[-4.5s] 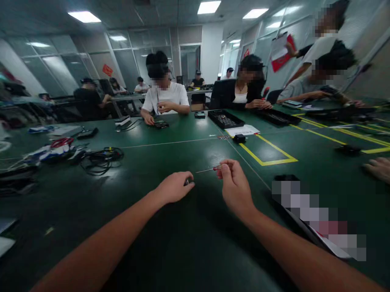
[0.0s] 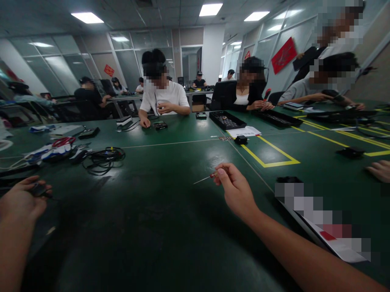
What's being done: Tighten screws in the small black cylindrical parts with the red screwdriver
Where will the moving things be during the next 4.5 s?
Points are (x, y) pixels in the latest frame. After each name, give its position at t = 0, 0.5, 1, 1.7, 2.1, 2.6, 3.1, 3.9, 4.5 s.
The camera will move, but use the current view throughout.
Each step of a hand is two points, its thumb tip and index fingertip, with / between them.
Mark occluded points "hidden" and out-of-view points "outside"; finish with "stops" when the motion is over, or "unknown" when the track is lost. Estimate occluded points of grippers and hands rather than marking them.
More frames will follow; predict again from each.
red screwdriver: (212, 176) (212, 177) (213, 175) (219, 166) (220, 176) (214, 173) (213, 174) (210, 176) (212, 179)
small black cylindrical part: (41, 190) (41, 190) (53, 182) (169, 172) (192, 182) stops
right hand: (218, 168)/(215, 171) (218, 169)/(215, 171) (219, 167)/(214, 170) (222, 166)/(220, 163) (221, 167)/(220, 172) (217, 170)/(215, 169) (215, 174)/(213, 172) (214, 173)/(210, 171) (216, 170)/(210, 177)

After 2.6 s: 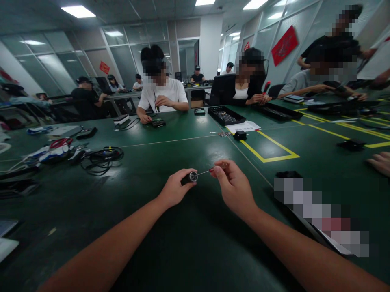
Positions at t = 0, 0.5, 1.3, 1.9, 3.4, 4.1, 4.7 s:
right hand: (214, 167)/(213, 166) (213, 171)/(211, 169) (212, 170)/(208, 168) (213, 167)/(208, 174) (219, 164)/(216, 168) (215, 166)/(212, 170) (221, 161)/(217, 171)

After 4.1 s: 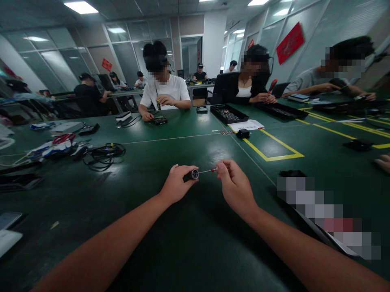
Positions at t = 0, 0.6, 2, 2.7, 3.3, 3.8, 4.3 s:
right hand: (218, 163)/(214, 167) (224, 159)/(220, 168) (225, 159)/(224, 165) (217, 165)/(214, 165) (218, 163)/(214, 167) (222, 159)/(220, 165) (219, 163)/(215, 167)

